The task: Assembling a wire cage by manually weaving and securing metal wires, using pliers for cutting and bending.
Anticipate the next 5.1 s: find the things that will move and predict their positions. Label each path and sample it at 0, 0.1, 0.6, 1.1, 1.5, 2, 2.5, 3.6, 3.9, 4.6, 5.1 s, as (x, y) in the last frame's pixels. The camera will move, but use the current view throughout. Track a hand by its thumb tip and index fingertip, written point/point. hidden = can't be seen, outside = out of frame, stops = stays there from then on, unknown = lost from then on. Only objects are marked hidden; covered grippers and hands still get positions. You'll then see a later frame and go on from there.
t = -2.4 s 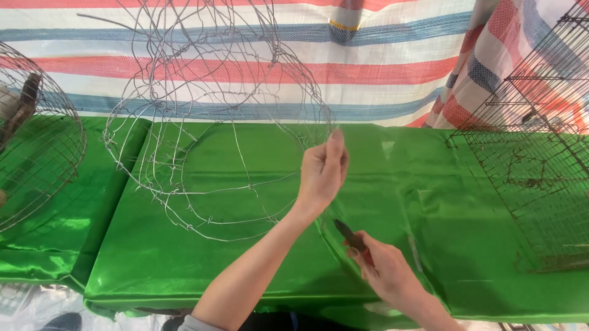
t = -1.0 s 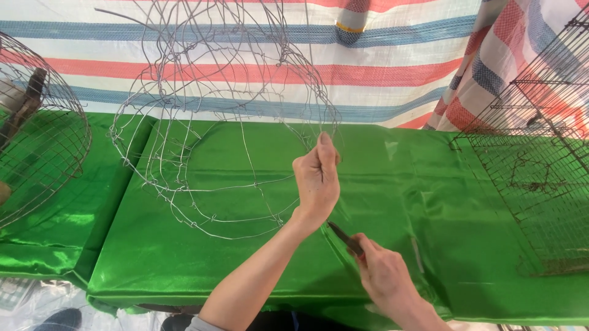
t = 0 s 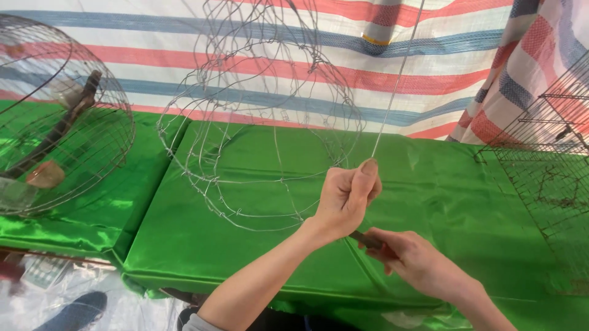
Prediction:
red-handled cutting pliers: (373, 242) (365, 245) (350, 225) (360, 213) (371, 192) (369, 191) (333, 219) (335, 232) (364, 236) (387, 204) (381, 209)
long silver wire strand: (381, 129) (373, 126) (349, 109) (378, 73) (398, 41) (393, 42) (370, 57) (373, 72) (390, 50) (247, 89) (325, 137)
left hand: (371, 168)/(358, 207) (364, 166)/(353, 208) (340, 145)/(333, 186) (364, 110)/(354, 158) (381, 80)/(366, 129) (374, 82)/(364, 130) (362, 87)/(344, 134) (368, 97)/(362, 135) (377, 78)/(349, 129) (238, 99)/(248, 146) (302, 176)/(306, 178)
right hand: (376, 254)/(360, 240) (369, 255)/(358, 254) (358, 236)/(339, 224) (370, 224)/(347, 213) (374, 202)/(356, 198) (360, 203)/(370, 210) (322, 225)/(318, 234) (328, 225)/(316, 234) (352, 243)/(346, 251) (380, 216)/(390, 199) (305, 154)/(292, 138)

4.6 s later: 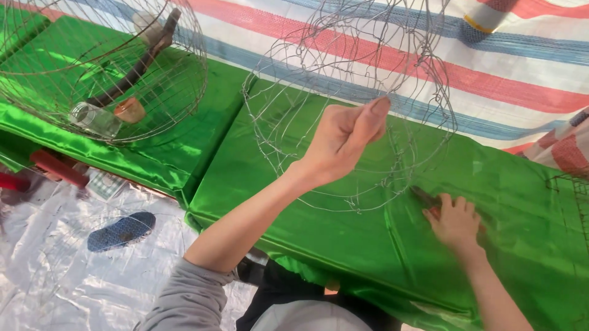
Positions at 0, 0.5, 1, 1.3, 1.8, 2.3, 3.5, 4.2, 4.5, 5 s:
long silver wire strand: (388, 97) (447, 158) (414, 189) (426, 206) (414, 250) (402, 244) (400, 232) (434, 186) (430, 206) (335, 174)
unfinished silver wire cage: (352, 97) (352, 97) (352, 97) (352, 97) (352, 97) (350, 91) (347, 87) stops
left hand: (379, 108)/(367, 149) (407, 187)/(404, 185) (290, 229)/(292, 241) (302, 199)/(303, 194) (307, 189)/(308, 187) (309, 184)/(310, 183) (308, 179)/(321, 182) (308, 182)/(318, 185) stops
right hand: (426, 213)/(440, 200) (427, 174)/(409, 149) (398, 202)/(383, 209) (383, 214)/(367, 217) (353, 223)/(347, 215) (351, 211)/(345, 204) (343, 199)/(332, 198) (345, 178)/(326, 193) (327, 179)/(317, 196) (327, 176)/(320, 185)

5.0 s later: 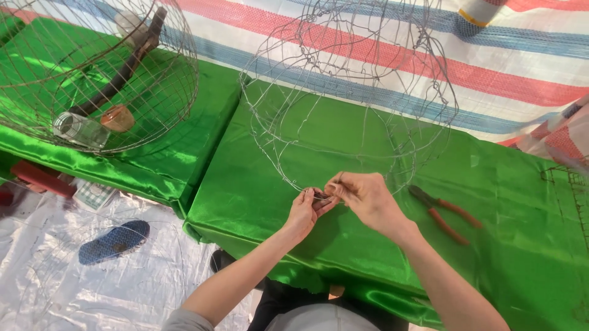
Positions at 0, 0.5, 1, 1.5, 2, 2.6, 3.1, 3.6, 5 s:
long silver wire strand: (339, 180) (336, 169) (341, 131) (344, 122) (347, 119) (352, 121) (348, 122) (346, 120) (337, 130)
left hand: (309, 189)/(318, 193) (308, 190)/(319, 193) (308, 190)/(319, 192) (310, 189)/(320, 191) (312, 196)/(318, 198) (338, 160)/(333, 145) (338, 163)/(336, 164) (334, 161)/(332, 164) (333, 160)/(328, 165)
right hand: (334, 186)/(328, 196) (334, 178)/(338, 173) (339, 150)/(341, 157) (343, 139)/(341, 152) (343, 135)/(338, 146) (345, 140)/(343, 152) (342, 145)/(340, 159) (338, 145)/(342, 157) (395, 244)/(389, 239)

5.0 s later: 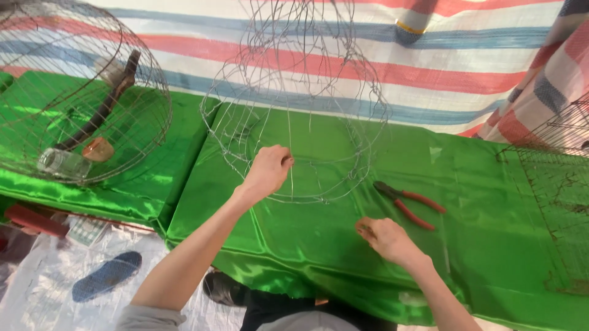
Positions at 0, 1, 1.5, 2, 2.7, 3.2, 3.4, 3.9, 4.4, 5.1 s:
right hand: (362, 235)/(358, 231) (382, 202)/(375, 196) (325, 47)/(347, 25) (336, 66)/(342, 49) (333, 63)/(344, 50) (331, 62)/(341, 52) (335, 63)/(342, 49) (337, 153)/(326, 143) (303, 157)/(304, 145) (296, 170)/(294, 169)

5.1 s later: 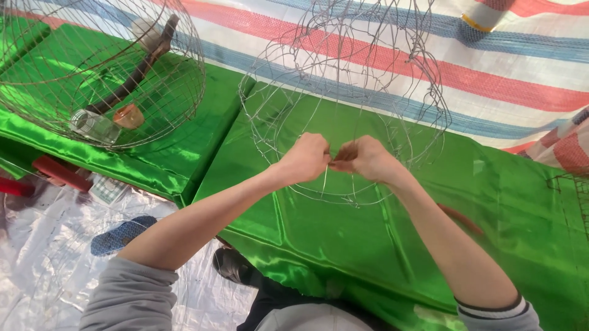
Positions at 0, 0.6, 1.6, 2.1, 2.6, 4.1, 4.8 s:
long silver wire strand: (333, 129) (331, 123) (336, 126) (344, 99) (359, 87) (350, 99) (343, 112)
unfinished silver wire cage: (347, 95) (348, 91) (350, 94) (357, 70) (357, 60) (357, 68) (356, 75)
left hand: (328, 164)/(324, 171) (325, 153)/(323, 152) (325, 96)/(329, 99) (306, 78)/(311, 74) (318, 168)/(322, 156) (314, 169)/(322, 168) (320, 178)/(328, 175)
right hand: (333, 169)/(331, 166) (328, 167)/(327, 162) (333, 165)/(336, 165) (350, 118)/(352, 116) (358, 94)/(360, 90) (349, 112)/(350, 107) (342, 129)/(343, 125)

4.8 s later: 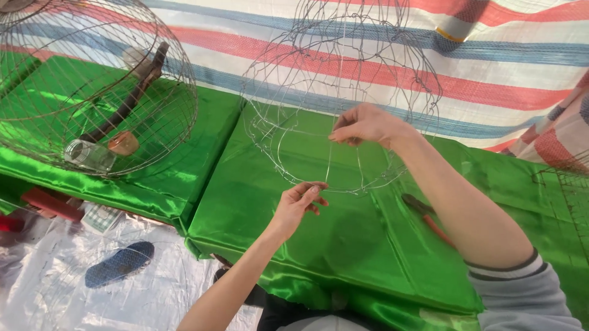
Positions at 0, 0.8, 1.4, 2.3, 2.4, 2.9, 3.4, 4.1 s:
long silver wire strand: (333, 124) (329, 130) (328, 134) (328, 135) (329, 136) (334, 124) (347, 110) (347, 110)
unfinished silver wire cage: (342, 89) (338, 100) (338, 99) (339, 99) (340, 99) (341, 92) (348, 77) (347, 77)
left hand: (316, 189)/(324, 186) (313, 215)/(316, 205) (323, 176)/(322, 166) (325, 174)/(321, 169) (326, 172)/(322, 168) (332, 154)/(327, 151) (348, 119)/(342, 116) (348, 119)/(345, 114)
right hand: (334, 141)/(334, 137) (325, 169)/(325, 166) (324, 173)/(326, 171) (325, 172)/(327, 169) (325, 170)/(325, 168) (367, 132)/(364, 122) (347, 182)/(350, 168) (344, 169)/(348, 168)

